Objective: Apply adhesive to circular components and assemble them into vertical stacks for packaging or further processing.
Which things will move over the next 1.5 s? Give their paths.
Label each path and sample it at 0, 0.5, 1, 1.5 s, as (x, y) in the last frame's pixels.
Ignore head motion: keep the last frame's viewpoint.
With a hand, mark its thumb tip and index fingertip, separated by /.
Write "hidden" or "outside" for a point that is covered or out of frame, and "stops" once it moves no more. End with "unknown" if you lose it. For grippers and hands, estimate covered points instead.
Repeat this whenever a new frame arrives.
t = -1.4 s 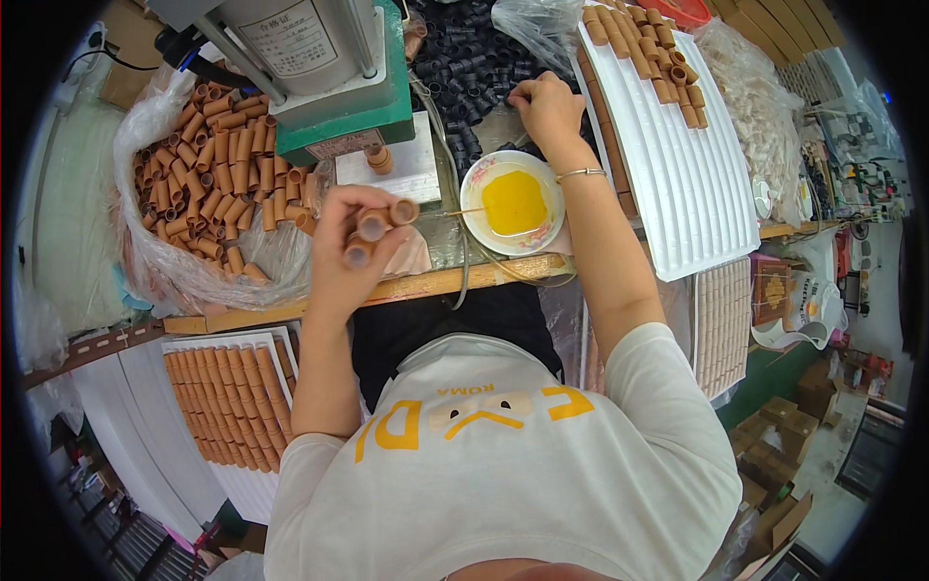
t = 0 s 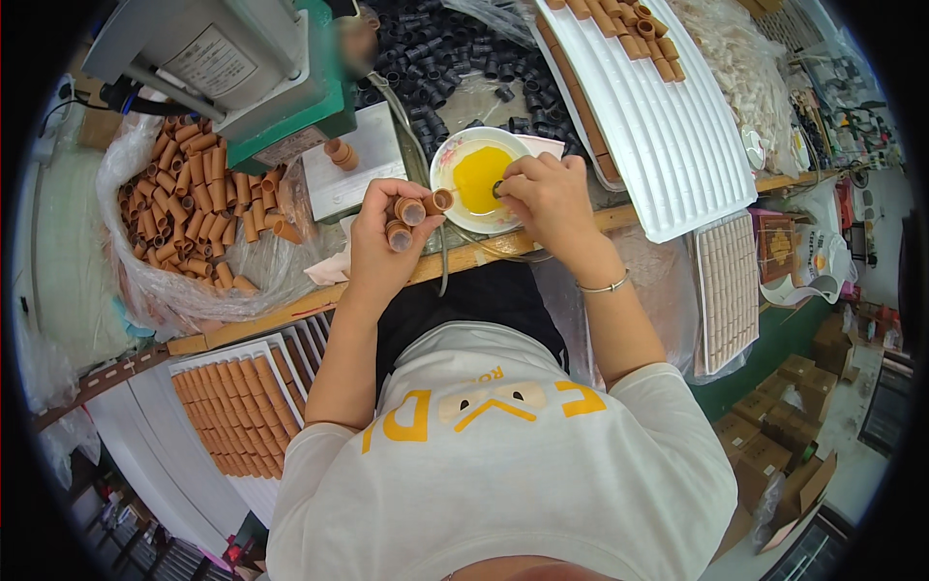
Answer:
bunch of brown tubes: (412, 216) (453, 192) (393, 190) (381, 227)
black plastic ring: (499, 189) (497, 168) (435, 164) hidden
single brown tube: (630, 46) (630, 46) (606, 57) hidden
left hand: (440, 220)/(415, 195) (478, 196)/(461, 169) (414, 191)/(391, 168) (378, 223)/(378, 200)
right hand: (509, 199)/(509, 195) (564, 132)/(574, 114) (611, 69)/(621, 60) (426, 204)/(414, 190)

